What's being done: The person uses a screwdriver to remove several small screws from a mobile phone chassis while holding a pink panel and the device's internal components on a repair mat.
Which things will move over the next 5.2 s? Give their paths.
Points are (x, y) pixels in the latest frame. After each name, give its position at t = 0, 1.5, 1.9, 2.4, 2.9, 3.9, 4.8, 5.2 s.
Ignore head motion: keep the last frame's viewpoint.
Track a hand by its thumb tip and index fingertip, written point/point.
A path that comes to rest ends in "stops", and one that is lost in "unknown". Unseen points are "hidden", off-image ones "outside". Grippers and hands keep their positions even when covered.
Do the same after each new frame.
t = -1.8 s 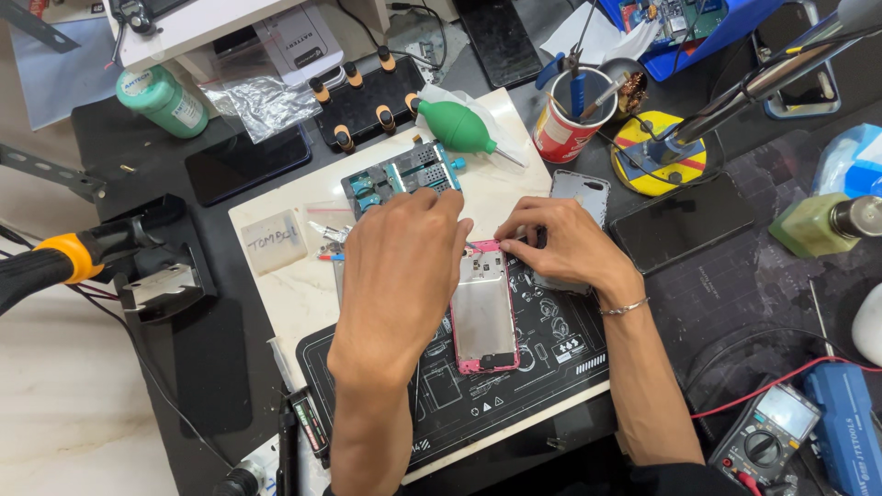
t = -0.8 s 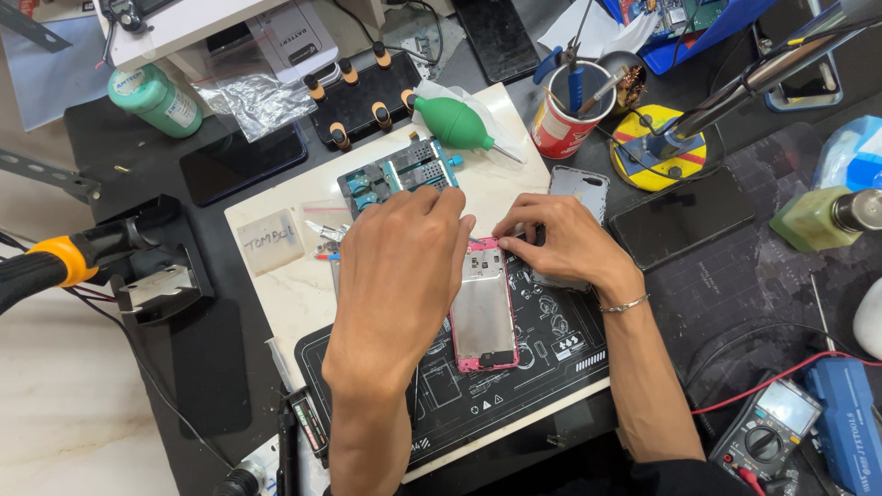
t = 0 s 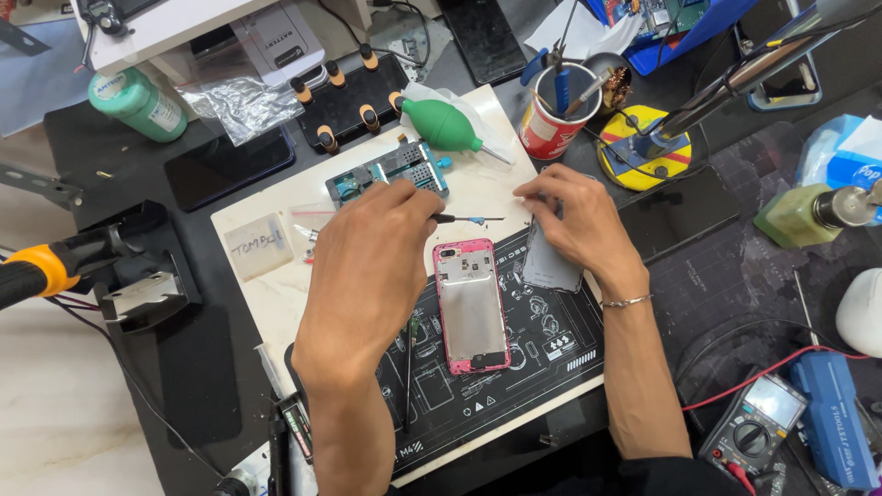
small black precision screwdriver with blue band: (446, 218) (412, 214) (422, 246) (423, 244) hidden hidden hidden hidden
left hand: (429, 228)/(435, 211) (394, 218)/(396, 219) (410, 240)/(404, 241) (413, 236)/(404, 240) (412, 253)/(434, 217) (445, 234)/(459, 211) (450, 230)/(462, 203) (445, 233)/(457, 198)
right hand: (524, 205)/(520, 193) (491, 221)/(479, 205) (490, 228)/(489, 217) (485, 255)/(483, 236) (486, 260)/(485, 239) (485, 262)/(482, 237) (483, 278)/(484, 239) (483, 279)/(481, 238)

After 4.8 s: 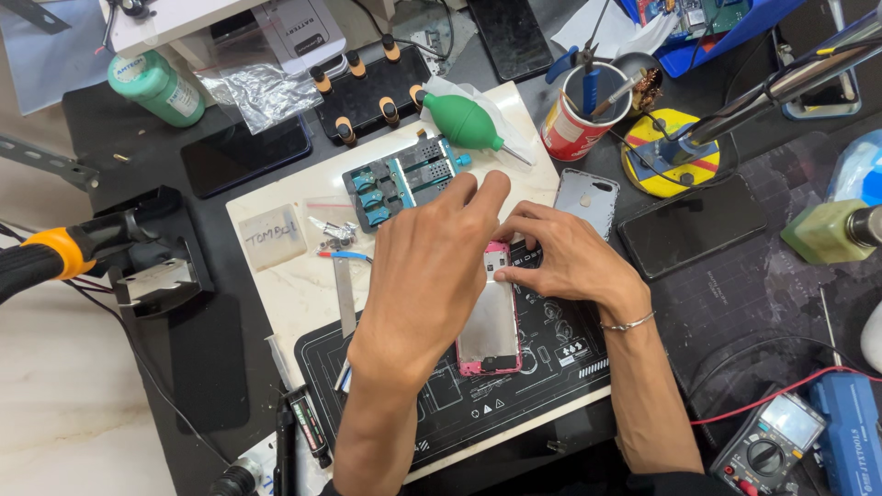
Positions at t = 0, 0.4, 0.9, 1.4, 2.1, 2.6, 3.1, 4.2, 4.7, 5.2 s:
left hand: (472, 231)/(486, 205) (467, 234)/(481, 200) (453, 260)/(467, 231) (489, 239)/(470, 232) (460, 246)/(473, 232) (472, 233)/(484, 208) (478, 243)/(494, 212) (492, 240)/(498, 220) (486, 228)/(495, 204) (504, 216)/(497, 210)

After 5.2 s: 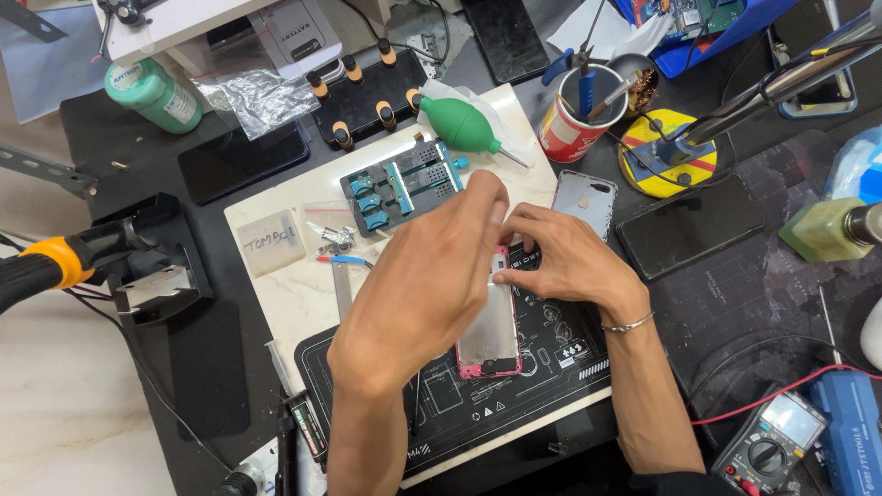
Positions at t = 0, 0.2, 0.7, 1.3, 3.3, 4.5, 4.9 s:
left hand: (497, 219)/(490, 213) (506, 202)/(463, 205) (498, 209)/(467, 219) (481, 235)/(450, 233) (451, 239)/(429, 246) stops

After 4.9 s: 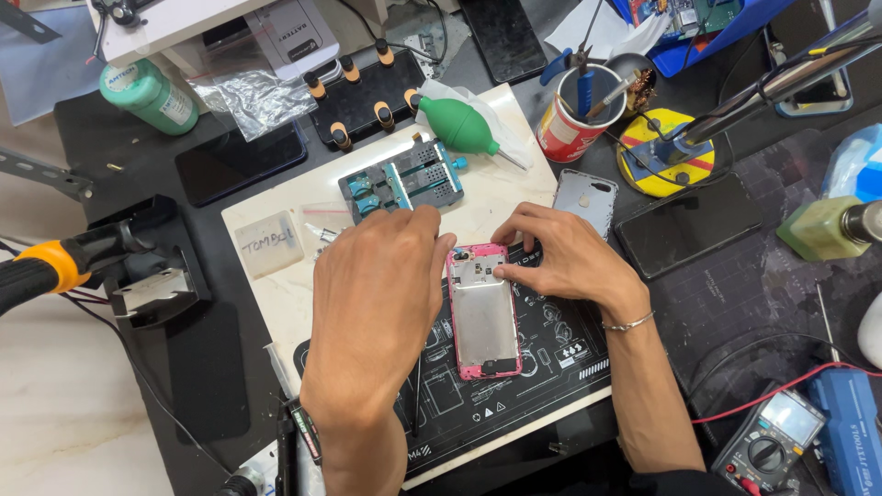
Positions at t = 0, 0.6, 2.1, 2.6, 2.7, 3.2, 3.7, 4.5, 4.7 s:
small black precision screwdriver with blue band: (456, 252) (457, 253) (456, 216) (454, 216) (454, 217) (449, 218) (449, 218) (439, 218) (440, 219)
left hand: (451, 239)/(429, 247) (450, 238)/(428, 245) (443, 220)/(441, 206) (443, 217)/(442, 203) (442, 217)/(442, 203) (432, 217)/(433, 204) (434, 216)/(434, 203) (427, 217)/(423, 213) (425, 219)/(423, 212)

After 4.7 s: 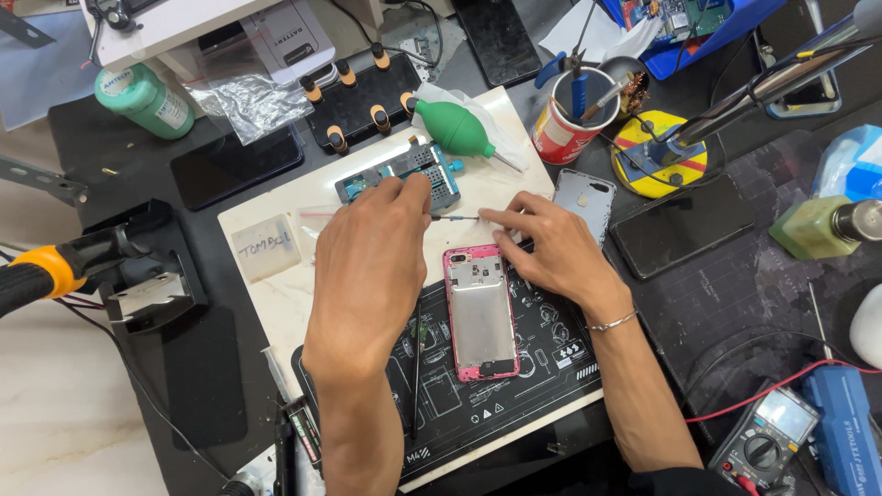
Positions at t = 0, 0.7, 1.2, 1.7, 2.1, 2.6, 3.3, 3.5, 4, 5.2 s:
small black precision screwdriver with blue band: (436, 218) (427, 219) (432, 217) (431, 217) (430, 218) (429, 215) (429, 215) (422, 217) (400, 245) (392, 242)
left hand: (421, 218)/(419, 212) (413, 222)/(412, 215) (415, 220)/(414, 215) (413, 219)/(413, 212) (415, 220)/(413, 212) (415, 217)/(412, 212) (414, 216)/(412, 208) (409, 219)/(404, 210) (387, 237)/(378, 239) (379, 234)/(368, 233)
right hand: (499, 234)/(482, 214) (498, 236)/(481, 216) (500, 239)/(482, 220) (491, 228)/(487, 213) (490, 224)/(489, 218) (492, 222)/(491, 214) (484, 223)/(486, 216) (484, 222)/(484, 215) (482, 222)/(480, 214) (489, 277)/(454, 247)

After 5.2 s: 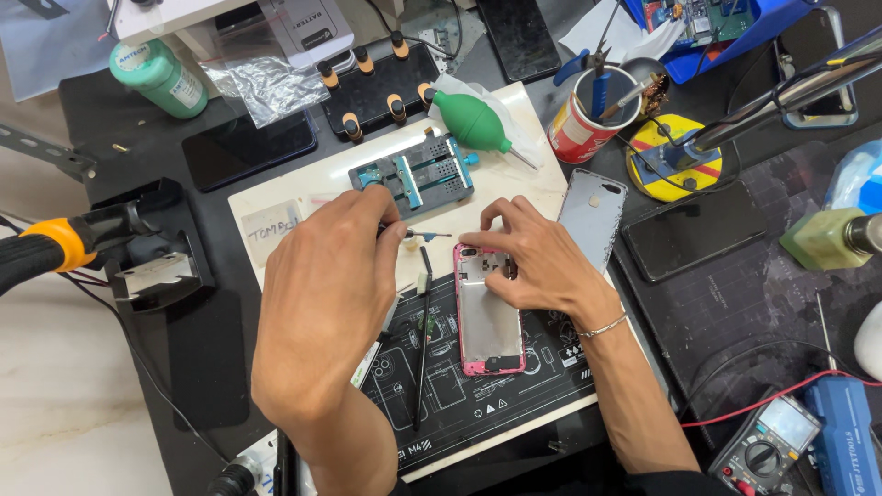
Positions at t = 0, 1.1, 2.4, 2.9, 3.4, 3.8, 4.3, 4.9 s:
small black precision screwdriver with blue band: (409, 233) (414, 234) (416, 236) (417, 236) (425, 252) (426, 250) hidden hidden
left hand: (397, 225)/(386, 223) (403, 225)/(389, 225) (402, 226)/(390, 227) (404, 227)/(392, 226) (419, 236)/(406, 240) (418, 237)/(407, 238) (440, 267)/(469, 223) (441, 257)/(462, 213)
right hand: (501, 273)/(467, 242) (506, 275)/(483, 243) (552, 238)/(528, 228) (538, 222)/(543, 214) (500, 278)/(511, 237) (502, 285)/(511, 241) stops

